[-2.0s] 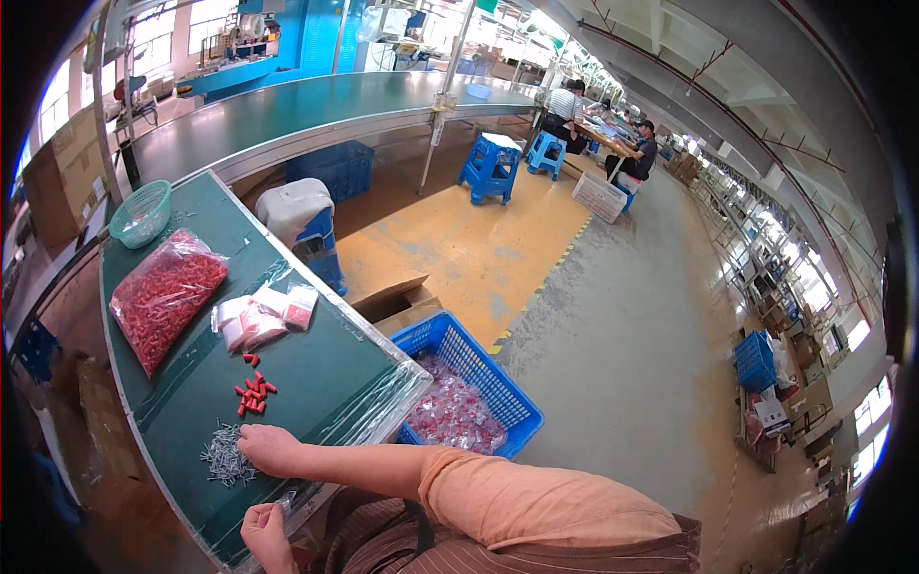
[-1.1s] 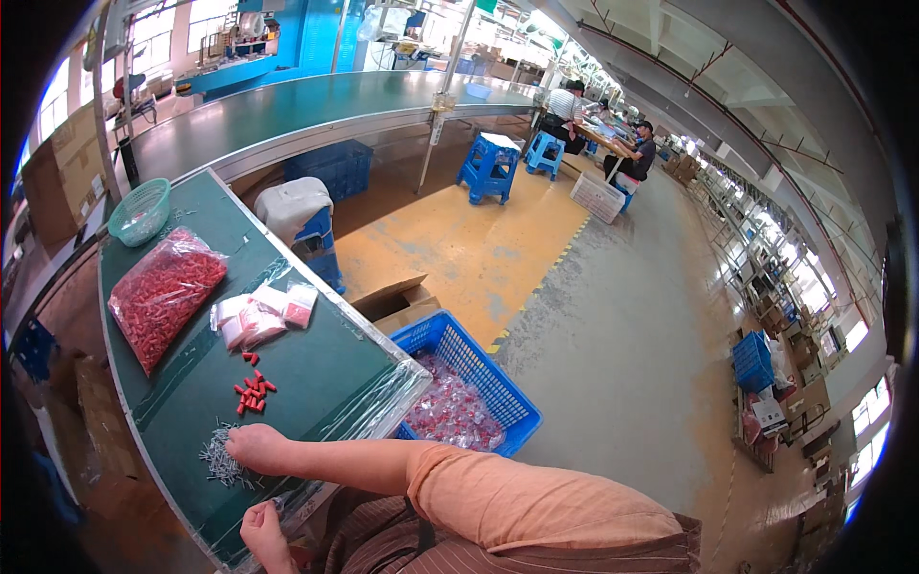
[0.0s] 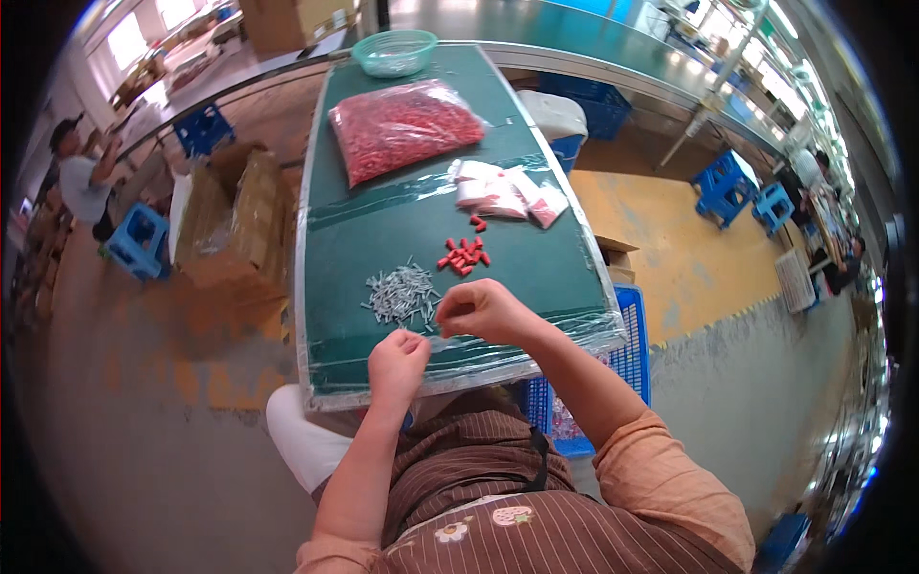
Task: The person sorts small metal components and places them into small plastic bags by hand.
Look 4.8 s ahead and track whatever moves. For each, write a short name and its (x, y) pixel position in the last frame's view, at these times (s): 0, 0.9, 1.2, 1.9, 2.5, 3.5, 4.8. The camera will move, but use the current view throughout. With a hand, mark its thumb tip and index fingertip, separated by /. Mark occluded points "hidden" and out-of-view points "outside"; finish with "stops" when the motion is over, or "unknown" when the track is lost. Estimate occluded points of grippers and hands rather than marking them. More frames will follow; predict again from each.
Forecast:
small clear plastic bag: (435, 342) (437, 336) (419, 337) (420, 337) (427, 331) (440, 330) (452, 329)
red plastic cap: hidden hidden hidden hidden (452, 291) (457, 328) (457, 328)
pinch of red plastic caps: hidden hidden (464, 265) (460, 276) (453, 277) (449, 326) hidden
left hand: (423, 343)/(421, 346) (418, 335)/(415, 339) (403, 339)/(400, 344) (404, 337)/(405, 343) (411, 333)/(411, 338) (424, 329)/(422, 332) (447, 330)/(451, 333)
right hand: (448, 330)/(443, 324) (478, 281)/(471, 272) (470, 271)/(473, 261) (467, 279)/(468, 274) (462, 286)/(462, 284) (459, 330)/(462, 325) (463, 340)/(463, 336)

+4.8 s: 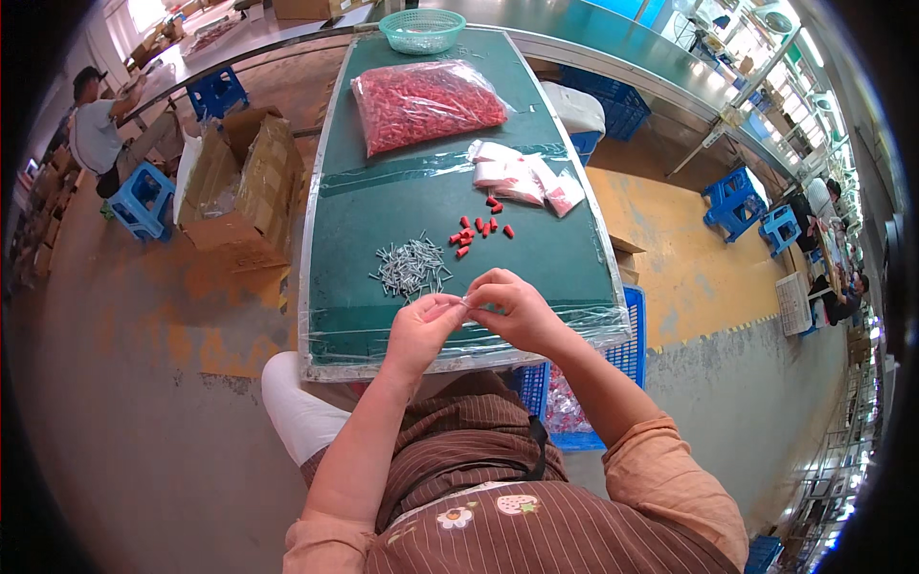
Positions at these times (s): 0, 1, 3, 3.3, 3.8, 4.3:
small clear plastic bag: (464, 306) (472, 314) (471, 348) (488, 324) (491, 340) (463, 343)
left hand: (459, 307)/(462, 310) (463, 316)/(462, 314) (474, 328)/(475, 336) (466, 333)/(470, 338) (484, 344)/(484, 343) (464, 343)/(459, 344)
right hand: (474, 318)/(474, 314) (490, 310)/(489, 291) (480, 342)/(478, 335) (504, 327)/(508, 325) (504, 340)/(497, 324) (479, 342)/(488, 334)

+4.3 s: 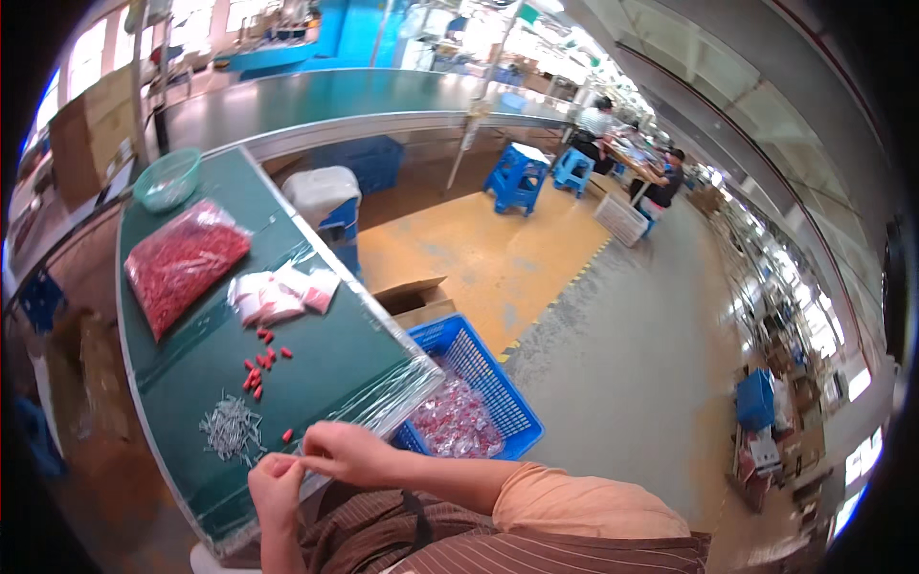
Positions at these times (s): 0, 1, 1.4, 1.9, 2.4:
small clear plastic bag: (303, 465) (315, 456) (321, 463) (326, 467) (286, 468)
left hand: (307, 463)/(304, 466) (314, 460)/(314, 468) (321, 465)/(320, 470) (321, 471)/(321, 473) (277, 482)/(276, 483)
right hand: (311, 459)/(316, 448) (321, 455)/(325, 449) (327, 457)/(330, 453) (338, 476)/(341, 472) (300, 425)/(296, 422)

